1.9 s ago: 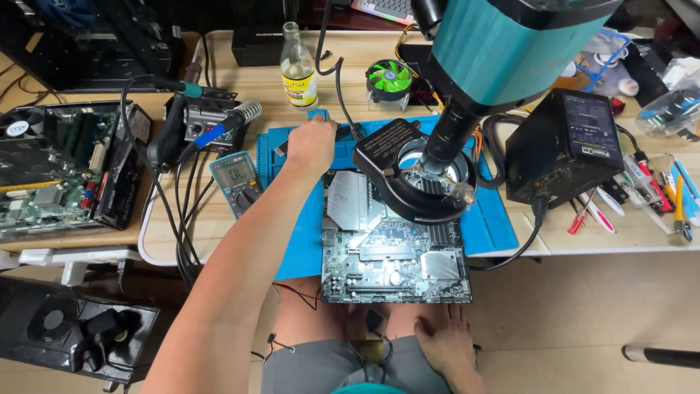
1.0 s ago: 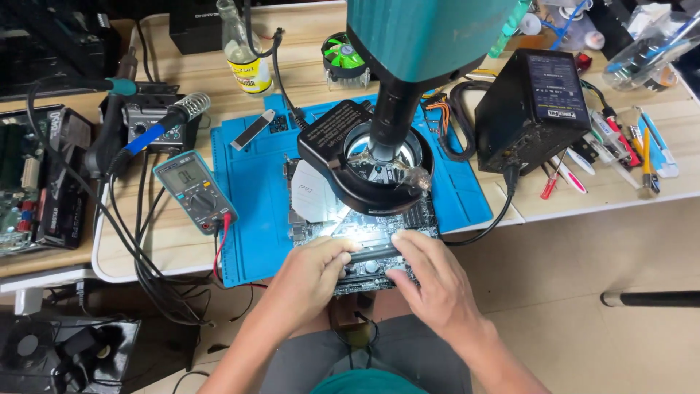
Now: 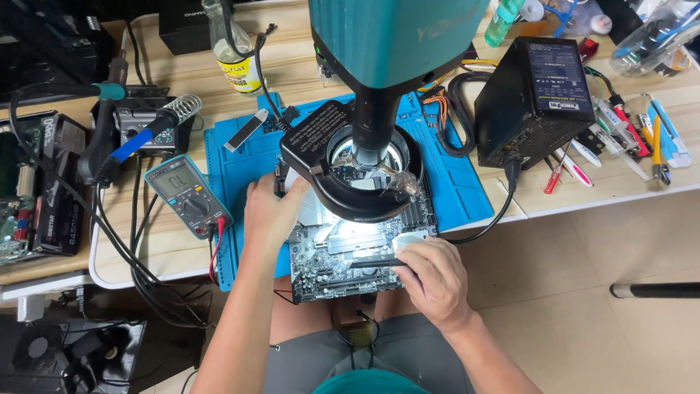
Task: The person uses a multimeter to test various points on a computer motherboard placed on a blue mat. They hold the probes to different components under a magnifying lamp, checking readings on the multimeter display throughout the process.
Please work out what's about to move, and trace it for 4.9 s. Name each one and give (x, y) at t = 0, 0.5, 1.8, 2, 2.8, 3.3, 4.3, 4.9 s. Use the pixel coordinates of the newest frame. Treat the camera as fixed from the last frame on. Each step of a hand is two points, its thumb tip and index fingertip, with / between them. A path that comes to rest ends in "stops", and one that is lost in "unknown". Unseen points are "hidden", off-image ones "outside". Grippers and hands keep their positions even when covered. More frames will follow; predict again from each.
left hand: (305, 177)/(286, 180) (311, 174)/(281, 172) (314, 201)/(273, 181) (313, 201)/(274, 182) (314, 201)/(276, 182) (310, 195)/(279, 181) (306, 186)/(283, 180) (305, 193)/(291, 191)
right hand: (395, 263)/(398, 255) (398, 258)/(397, 251) (380, 259)/(381, 250) (378, 260)/(379, 249) (374, 261)/(378, 246) (375, 261)/(379, 244) (377, 274)/(386, 231) (382, 261)/(391, 231)

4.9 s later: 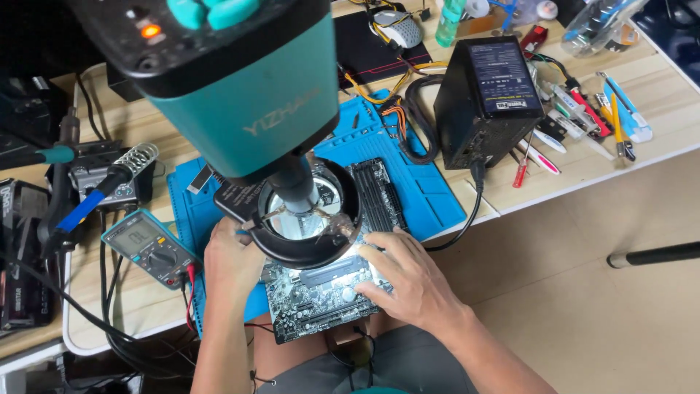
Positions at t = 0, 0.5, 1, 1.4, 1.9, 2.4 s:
left hand: (269, 225)/(256, 223) (259, 231)/(234, 215) (288, 361)/(280, 353) (315, 360)/(291, 334) (300, 328)/(266, 293) (329, 346)/(291, 307)
right hand: (355, 283)/(359, 251) (397, 319)/(401, 288) (408, 354)/(413, 320) (385, 295)/(399, 255) (384, 287)/(404, 251) (359, 287)/(374, 303)

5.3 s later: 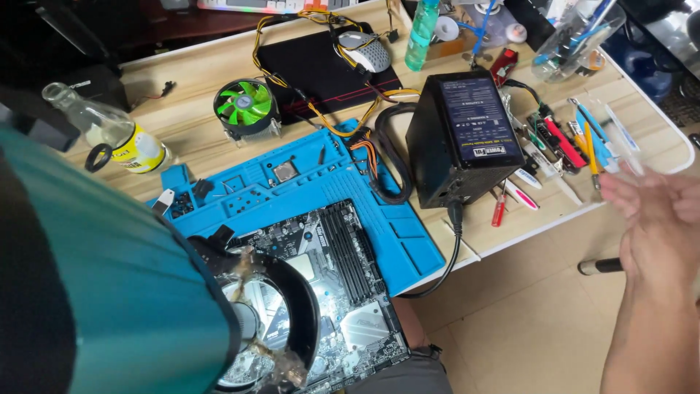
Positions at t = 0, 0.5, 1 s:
clear plastic syringe: (625, 139) (535, 227) (511, 291)
right hand: (652, 172)/(651, 175) (570, 269)/(566, 274) (570, 368)/(541, 316)

